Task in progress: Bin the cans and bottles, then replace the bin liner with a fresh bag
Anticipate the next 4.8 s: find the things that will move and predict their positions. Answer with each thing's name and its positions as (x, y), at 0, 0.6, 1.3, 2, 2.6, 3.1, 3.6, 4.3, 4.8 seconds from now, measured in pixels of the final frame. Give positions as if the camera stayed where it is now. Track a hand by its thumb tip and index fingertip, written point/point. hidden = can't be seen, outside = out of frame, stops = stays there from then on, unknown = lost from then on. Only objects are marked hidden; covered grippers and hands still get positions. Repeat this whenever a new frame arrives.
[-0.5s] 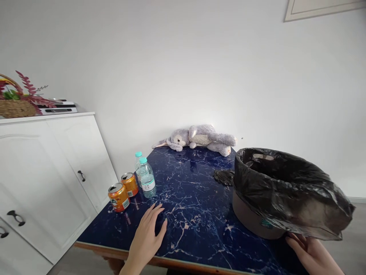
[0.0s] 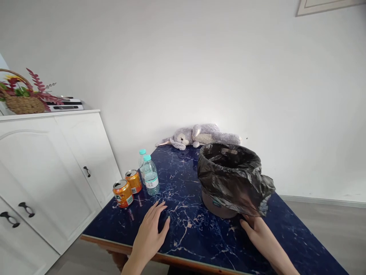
taupe plastic waste bin: (225, 186) (206, 179) stops
black bin liner: (233, 176) (212, 169) stops
clear bottle with teal cap: (150, 176) (150, 176) (150, 176) (150, 176) (150, 176) (153, 180) (187, 141) (200, 156) (200, 156)
clear bottle with teal cap: (142, 163) (142, 163) (142, 163) (142, 163) (142, 163) (142, 163) (144, 167) (145, 170) (153, 152)
left hand: (168, 218)/(169, 207) (169, 219)/(170, 208) (168, 219)/(170, 209) (167, 218)/(168, 209) (150, 165)/(150, 154) (154, 169)/(155, 164) (183, 140)/(180, 130) (152, 148)/(151, 142) (151, 141)/(155, 134)
right hand: (238, 216)/(235, 199) (228, 221)/(223, 205) (228, 226)/(221, 215) (228, 225)/(221, 216) (228, 226)/(221, 217) (227, 225)/(220, 216) stops

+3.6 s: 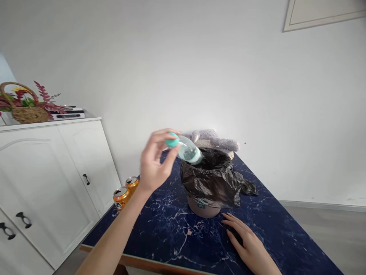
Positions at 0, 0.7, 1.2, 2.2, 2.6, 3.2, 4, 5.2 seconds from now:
clear bottle with teal cap: (186, 150) (199, 163) stops
clear bottle with teal cap: (145, 174) (147, 177) (154, 159) hidden hidden hidden hidden hidden
orange soda can: (121, 199) (121, 199) (121, 199) (121, 199) (126, 206) (202, 147) (214, 166) (214, 166)
orange soda can: (132, 185) (132, 185) (132, 185) (132, 185) (132, 185) (132, 185) (138, 189) (207, 168)
left hand: (182, 149)/(179, 140) (153, 155)/(152, 149) (152, 149)/(156, 142) (141, 171)/(138, 165) (129, 196)/(124, 190) (197, 156)/(188, 136) (140, 187)/(135, 178) (163, 181)/(158, 169)

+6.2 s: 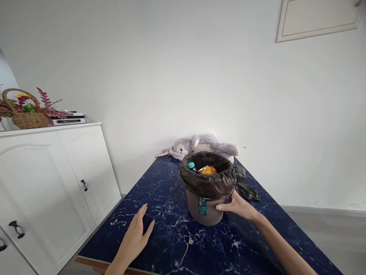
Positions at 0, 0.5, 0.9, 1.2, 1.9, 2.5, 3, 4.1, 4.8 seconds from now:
taupe plastic waste bin: (206, 192) (203, 198) (207, 200) stops
black bin liner: (209, 178) (206, 184) (207, 188) (210, 185) (215, 166) (210, 195) (206, 194) (208, 164) (214, 165)
left hand: (152, 220)/(147, 204) (154, 215)/(152, 203) (176, 162)/(183, 168) (177, 153)/(174, 149) (159, 145)/(152, 142) (147, 191)/(145, 182) (136, 195)/(134, 189) (179, 155)/(185, 153) (206, 153)/(196, 151)
right hand: (218, 204)/(219, 177) (232, 214)/(219, 189) (242, 169)/(229, 171) (236, 163)/(234, 154) (290, 169)/(291, 163) (285, 215)/(281, 216) (285, 215)/(282, 219) (247, 161)/(235, 153) (238, 140)/(229, 149)

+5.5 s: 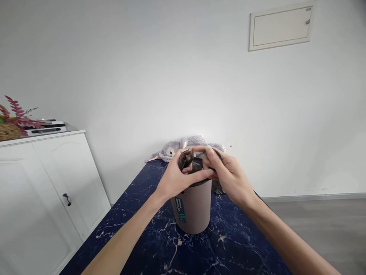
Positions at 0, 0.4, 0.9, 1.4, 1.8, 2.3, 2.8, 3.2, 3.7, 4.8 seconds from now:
black bin liner: (194, 164) (195, 162) (186, 159) (186, 161) (180, 164) (188, 167) (188, 164) (189, 166) (192, 167) (177, 169)
left hand: (208, 171)/(199, 154) (200, 160)/(199, 167) (197, 148)/(199, 158) (170, 148)/(172, 154) (176, 152)/(176, 162) (171, 152)/(173, 159) (151, 151)/(159, 159) (150, 154)/(162, 162) (158, 166)/(150, 177) (174, 156)/(160, 169)
right hand: (208, 148)/(193, 151) (209, 152)/(209, 129) (185, 161)/(193, 176) (196, 151)/(186, 153) (172, 175)/(173, 178) (201, 147)/(198, 159) (210, 146)/(200, 143) (215, 142)/(208, 144) (222, 144)/(213, 146) (172, 175)/(181, 177)

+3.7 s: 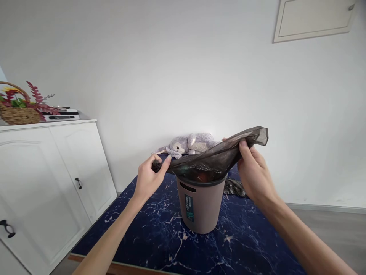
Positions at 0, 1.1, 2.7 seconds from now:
black bin liner: (206, 163) (191, 163) (188, 159)
left hand: (169, 158)/(161, 169) (188, 149)/(173, 162) (194, 149)/(189, 157)
right hand: (242, 140)/(230, 142) (185, 169)/(194, 172) (188, 152)/(198, 160)

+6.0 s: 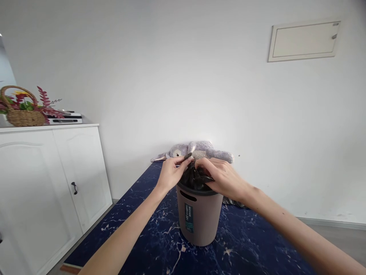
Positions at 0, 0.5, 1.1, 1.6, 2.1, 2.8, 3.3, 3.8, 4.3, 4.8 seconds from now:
folded black bin bag: (234, 202) (234, 202) (234, 202) (234, 202) (234, 202) (234, 202) (234, 202) (234, 202) (234, 202) (223, 194)
taupe plastic waste bin: (200, 209) (200, 209) (200, 209) (200, 209) (200, 209) (200, 209) (200, 209) (200, 202) (177, 191) (176, 190)
black bin liner: (197, 176) (197, 178) (190, 178) (204, 155) (298, 167) (272, 218) (259, 212) stops
left hand: (194, 157)/(194, 167) (183, 157)/(184, 163) (169, 164)/(172, 162) (175, 224)/(174, 223) (175, 231)/(177, 235) (177, 231)/(178, 237) (178, 230)/(178, 235) (178, 230)/(179, 234) (169, 223)/(167, 218) (174, 225)/(173, 224)
right hand: (212, 178)/(197, 171) (215, 187)/(206, 181) (188, 178)/(192, 179) (215, 122)/(214, 131) (334, 144)/(322, 153) (232, 211)/(234, 213) (229, 244)/(227, 230) (213, 239)/(211, 239) (199, 218)/(194, 215) (205, 198)/(210, 192)

